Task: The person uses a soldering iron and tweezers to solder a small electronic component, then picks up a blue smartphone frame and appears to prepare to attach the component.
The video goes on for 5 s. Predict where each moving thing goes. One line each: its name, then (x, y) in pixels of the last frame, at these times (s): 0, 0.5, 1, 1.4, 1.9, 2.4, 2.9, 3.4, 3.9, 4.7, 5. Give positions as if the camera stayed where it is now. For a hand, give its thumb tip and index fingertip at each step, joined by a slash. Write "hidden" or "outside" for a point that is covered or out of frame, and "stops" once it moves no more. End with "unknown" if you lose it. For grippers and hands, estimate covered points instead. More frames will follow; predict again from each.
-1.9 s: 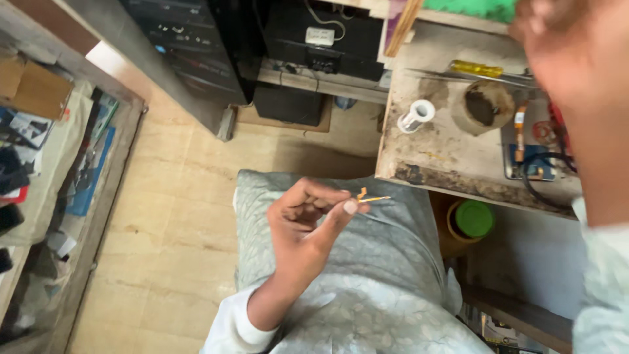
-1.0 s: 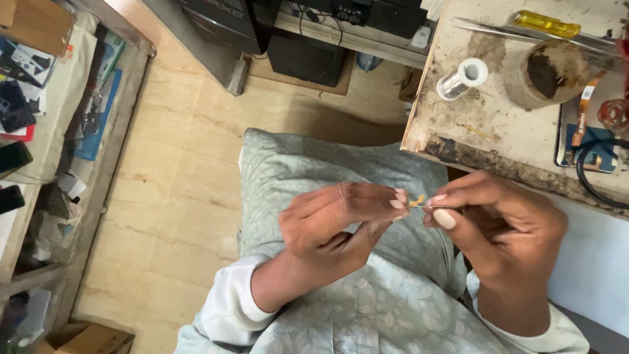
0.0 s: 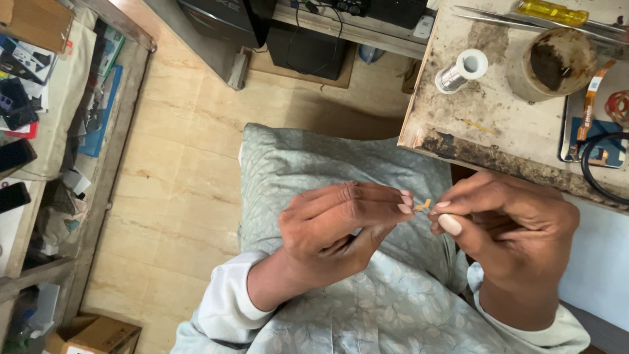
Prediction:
small orange flex cable component: (424, 206) (426, 209) (427, 209) (418, 202) (409, 198) (398, 195) (386, 186) (383, 175) (391, 185) (383, 190) (380, 187)
left hand: (403, 214)/(402, 209) (405, 214)/(404, 211) (404, 216)/(406, 211) (398, 207)/(394, 201) (390, 204)/(385, 193) (380, 196)/(372, 186) (370, 187)/(362, 180) (370, 179)/(365, 171) (370, 192)/(366, 180) (350, 191)/(354, 181) (350, 189)/(349, 179)
right hand: (447, 211)/(447, 205) (450, 216)/(449, 209) (454, 216)/(452, 213) (447, 218)/(450, 201) (429, 199)/(443, 193) (419, 197)/(431, 189) (411, 182)/(421, 178) (404, 184)/(424, 171) (417, 190)/(419, 188) (406, 192)/(417, 182) (398, 190)/(410, 180)

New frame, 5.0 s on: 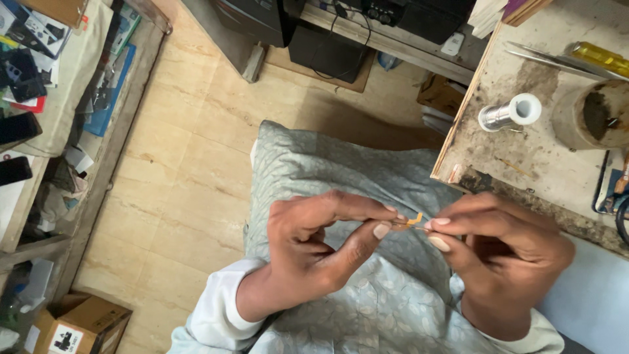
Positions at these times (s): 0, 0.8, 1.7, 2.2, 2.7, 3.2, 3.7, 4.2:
small orange flex cable component: (414, 222) (413, 194) (410, 191) (424, 194) (440, 175) (305, 168) (340, 145) (397, 158)
blue smartphone frame: hidden hidden outside outside outside (232, 207) (287, 167) (342, 138)
left hand: (385, 222)/(386, 214) (317, 140)/(318, 134) outside unknown
right hand: (430, 225)/(444, 216) (427, 198)/(434, 197) (424, 196)/(430, 191) (436, 202)/(444, 196) (452, 179)/(457, 181) (321, 169)/(317, 162) (357, 154)/(354, 144) (409, 169)/(411, 164)

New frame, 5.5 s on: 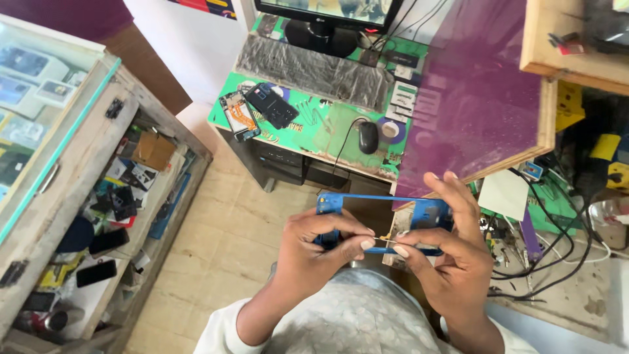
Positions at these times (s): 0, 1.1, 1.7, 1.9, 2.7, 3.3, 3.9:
small orange flex cable component: (386, 239) (335, 209) (322, 204) (325, 205) (348, 213) (348, 215) (343, 215)
blue smartphone frame: (383, 224) (338, 176) (326, 172) (330, 174) (355, 185) stops
left hand: (369, 241)/(367, 232) (316, 208)/(315, 201) (305, 203)/(304, 196) (309, 203)/(308, 197) (333, 212)/(331, 205) (331, 214)/(330, 207) (326, 212)/(325, 207)
right hand: (396, 247)/(402, 237) (567, 57)/(576, 61) (576, 79)/(587, 79) (577, 82)/(588, 85) (581, 79)/(590, 87) outside (575, 77)/(575, 60)

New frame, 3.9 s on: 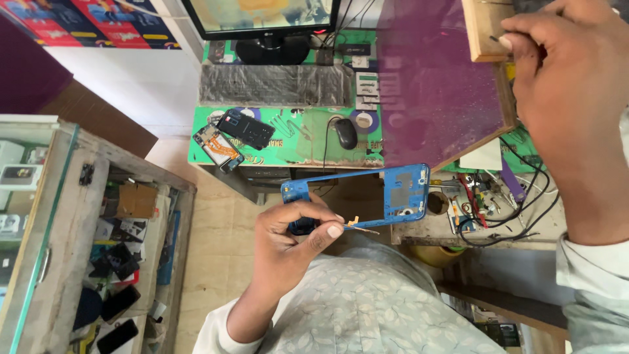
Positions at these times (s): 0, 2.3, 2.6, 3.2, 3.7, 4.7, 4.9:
small orange flex cable component: (355, 225) (85, 205) (4, 261) outside outside outside outside
blue smartphone frame: (356, 199) (75, 180) outside outside outside outside outside
left hand: (339, 227)/(336, 223) (73, 219)/(72, 217) outside outside outside outside outside
right hand: (519, 52)/(516, 37) (354, 117)/(356, 115) (243, 144)/(244, 142) (22, 303)/(21, 301) outside outside outside

